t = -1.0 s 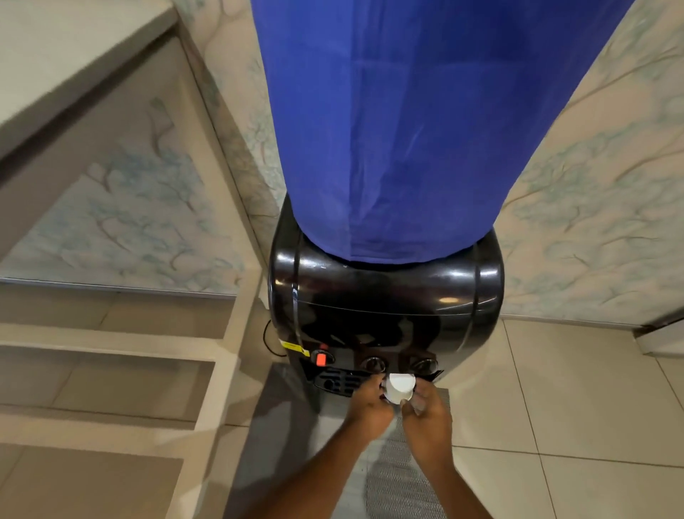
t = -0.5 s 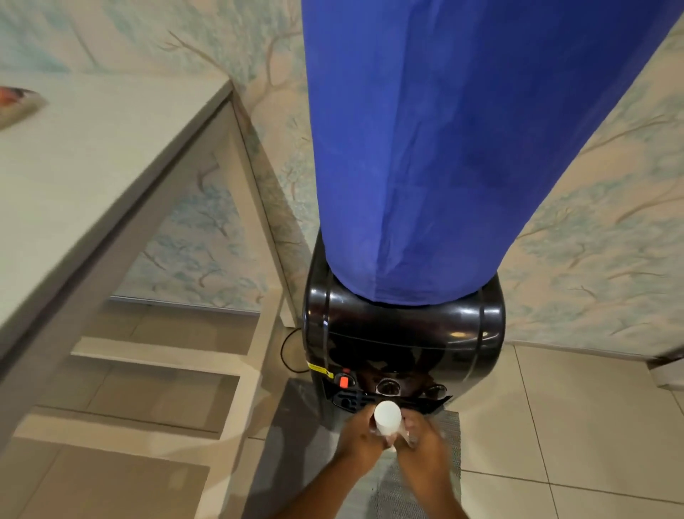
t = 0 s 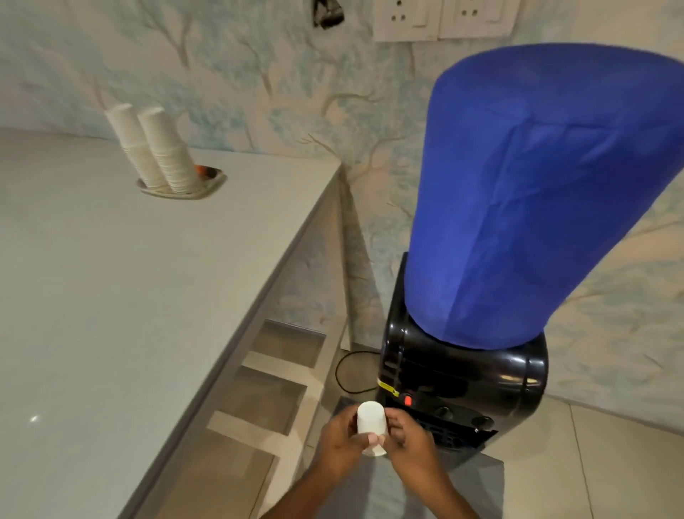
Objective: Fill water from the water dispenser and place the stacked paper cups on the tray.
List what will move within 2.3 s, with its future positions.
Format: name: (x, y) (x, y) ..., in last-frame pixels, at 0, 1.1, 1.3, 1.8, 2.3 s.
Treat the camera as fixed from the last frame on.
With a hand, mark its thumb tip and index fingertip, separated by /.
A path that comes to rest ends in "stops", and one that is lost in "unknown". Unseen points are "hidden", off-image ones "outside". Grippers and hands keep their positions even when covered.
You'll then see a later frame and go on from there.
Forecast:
white paper cup: (372, 425) (172, 146) (135, 110) (121, 73) (143, 103)
left hand: (377, 441)/(371, 414) (173, 152)/(154, 120) (138, 119)/(118, 90) (125, 82)/(110, 58) (147, 110)/(136, 94)
right hand: (383, 442)/(377, 417) (189, 156)/(181, 123) (157, 116)/(142, 84) (143, 81)/(132, 53) (156, 111)/(154, 84)

